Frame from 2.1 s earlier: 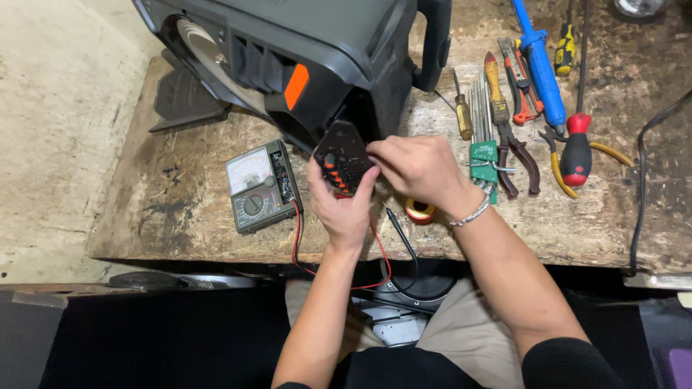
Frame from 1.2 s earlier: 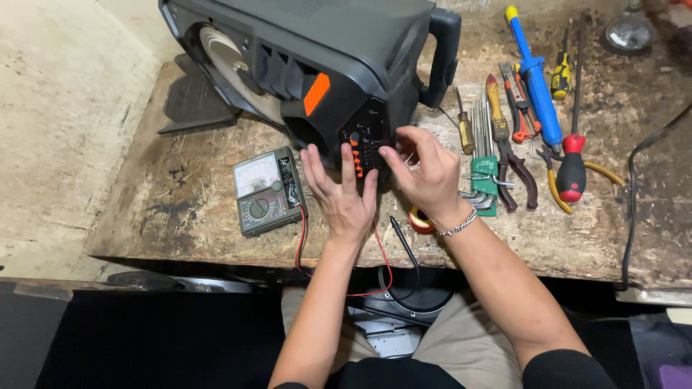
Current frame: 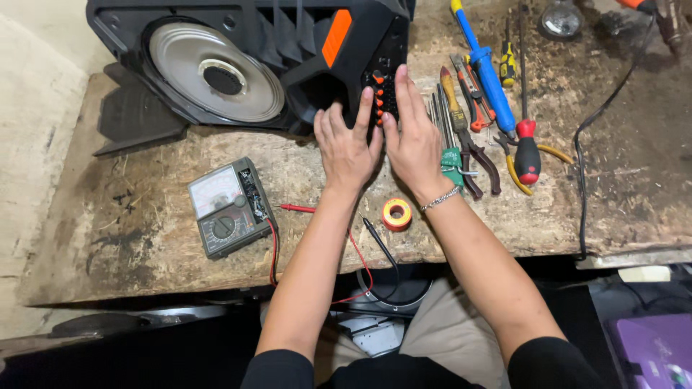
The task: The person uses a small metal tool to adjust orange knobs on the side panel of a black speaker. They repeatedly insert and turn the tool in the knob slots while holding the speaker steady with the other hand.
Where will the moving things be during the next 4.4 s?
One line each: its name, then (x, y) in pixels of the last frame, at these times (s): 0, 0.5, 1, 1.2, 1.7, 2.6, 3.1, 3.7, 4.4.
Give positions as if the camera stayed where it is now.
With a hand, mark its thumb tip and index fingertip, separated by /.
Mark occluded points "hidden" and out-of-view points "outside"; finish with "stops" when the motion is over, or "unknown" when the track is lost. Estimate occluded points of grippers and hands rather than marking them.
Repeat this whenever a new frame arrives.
left hand: (377, 124)/(367, 94) (381, 130)/(369, 93) (377, 122)/(368, 89) (385, 118)/(377, 85) (383, 120)/(361, 88) (369, 112)/(338, 86) (361, 111)/(336, 87) (364, 117)/(338, 91) (369, 118)/(338, 92)
right hand: (385, 112)/(401, 72) (413, 108)/(408, 77) (398, 108)/(403, 95) (403, 105)/(409, 92) (395, 107)/(401, 94) (368, 104)/(396, 58) (360, 105)/(386, 58) (357, 107)/(388, 57) (363, 97)/(386, 47)

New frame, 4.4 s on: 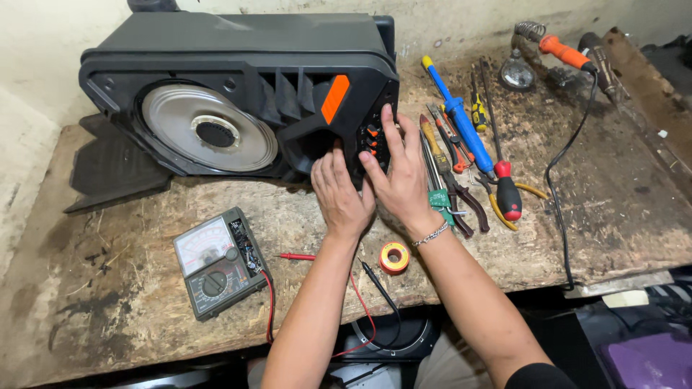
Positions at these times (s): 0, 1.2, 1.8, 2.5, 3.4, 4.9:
black control panel with orange knobs: (379, 124) (381, 129) (371, 132) (371, 139) (379, 139) (377, 145)
left hand: (367, 170)/(338, 148) (369, 174)/(339, 146) (359, 175)/(330, 151) (77, 301)/(46, 298) (291, 209)/(300, 199) (385, 154)/(375, 134)
right hand: (363, 152)/(385, 109) (379, 169)/(389, 118) (372, 173)/(375, 121) (372, 173)/(382, 125) (373, 173)/(387, 127) (398, 143)/(401, 142)

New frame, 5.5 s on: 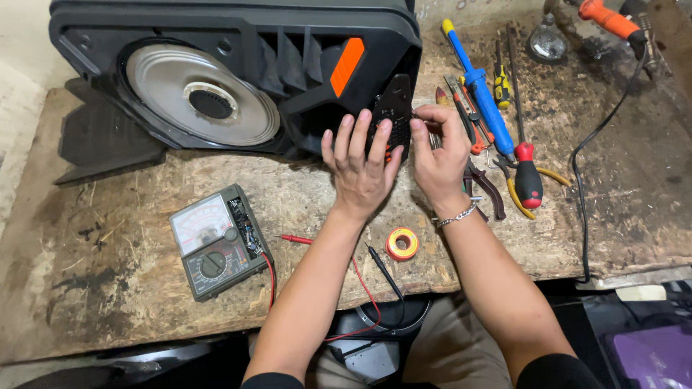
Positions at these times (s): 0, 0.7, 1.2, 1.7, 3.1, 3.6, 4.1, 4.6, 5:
black speaker: (243, 70) (243, 70) (243, 70) (243, 70) (253, 67) (264, 62) (269, 63) (270, 61) (250, 61)
black control panel with orange knobs: (394, 115) (402, 120) (398, 111) (394, 111) (396, 105) (399, 97) stops
small black screw: hidden hidden hidden hidden hidden hidden hidden (416, 129) (434, 59)
left hand: (401, 145)/(390, 123) (399, 141)/(392, 127) (397, 138)/(383, 120) (393, 153)/(375, 111) (393, 138)/(372, 109) (392, 140)/(381, 115) (394, 135)/(381, 108) stops
right hand: (417, 119)/(420, 116) (431, 122)/(424, 119) (425, 132)/(418, 128) (419, 131)/(413, 125) (397, 136)/(397, 132) (384, 145)/(383, 141) (398, 146)/(394, 145) (419, 128)/(421, 124) (438, 63)/(441, 61)

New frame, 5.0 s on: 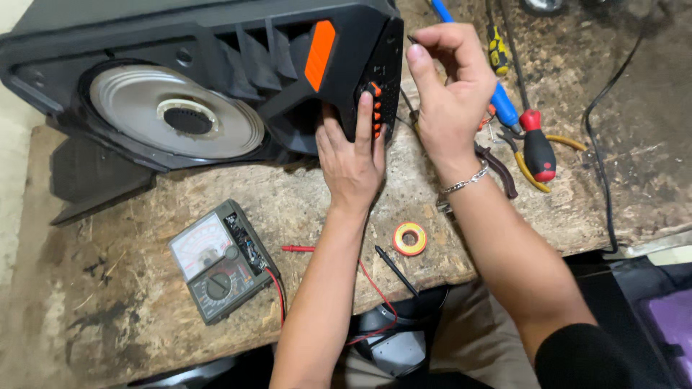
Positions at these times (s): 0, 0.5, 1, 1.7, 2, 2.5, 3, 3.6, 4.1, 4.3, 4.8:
small black screw: (412, 40) (385, 44) (382, 40) hidden hidden hidden hidden hidden hidden hidden hidden
right hand: (417, 44)/(420, 40) (388, 50)/(391, 47) (386, 40)/(389, 50) (387, 32)/(397, 55) (382, 41)/(398, 47) (383, 42)/(384, 42) (386, 37)/(386, 44) (487, 84)/(485, 78) (491, 126)/(498, 124) (488, 126)/(503, 125) (489, 154)/(493, 110)

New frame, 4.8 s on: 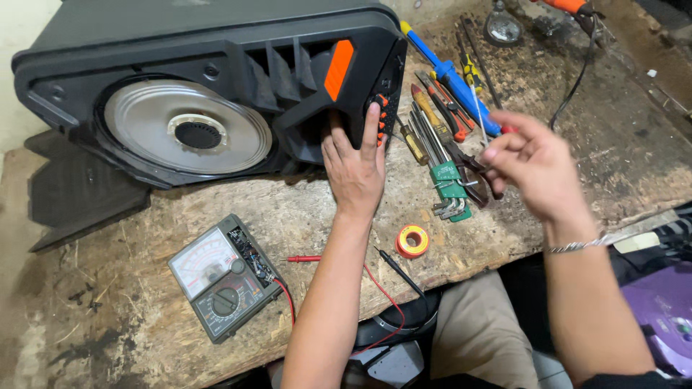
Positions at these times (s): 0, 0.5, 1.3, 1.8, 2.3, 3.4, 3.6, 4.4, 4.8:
small silver hex key: (479, 117) (423, 111) (413, 110) (398, 106) (393, 105) (404, 115) (431, 73) (440, 52) (432, 41)
right hand: (488, 156)/(488, 119) (435, 138)/(431, 124) (417, 131)/(411, 123) (400, 109)/(386, 113) (397, 98)/(382, 105) (407, 100)/(388, 107) (429, 81)/(423, 75) (407, 68)/(418, 58) (400, 70)/(403, 60)

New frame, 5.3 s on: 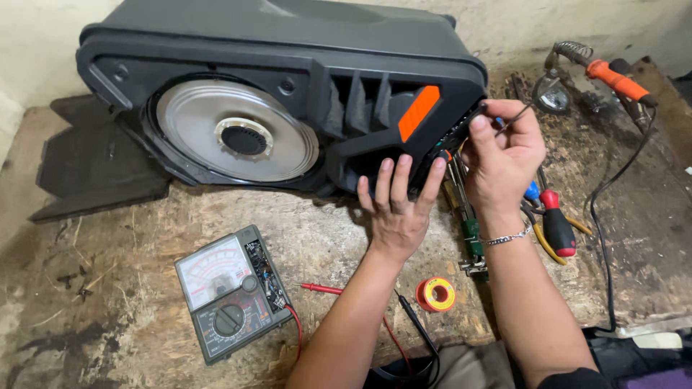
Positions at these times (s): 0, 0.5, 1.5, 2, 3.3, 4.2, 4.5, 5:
small silver hex key: (514, 119) (504, 136) (483, 172) (476, 169) (477, 158) (510, 157) stops
left hand: (424, 187)/(443, 164) (427, 181)/(441, 159) (436, 180)/(445, 156) (443, 181)/(446, 155) (437, 181)/(447, 156) stops
right hand: (479, 118)/(488, 109) (478, 114)/(486, 114) (486, 150)/(475, 158) (479, 150)/(466, 156) (483, 126)/(462, 130) (531, 199)/(527, 185) (507, 205)/(512, 199) (524, 207)/(520, 185)

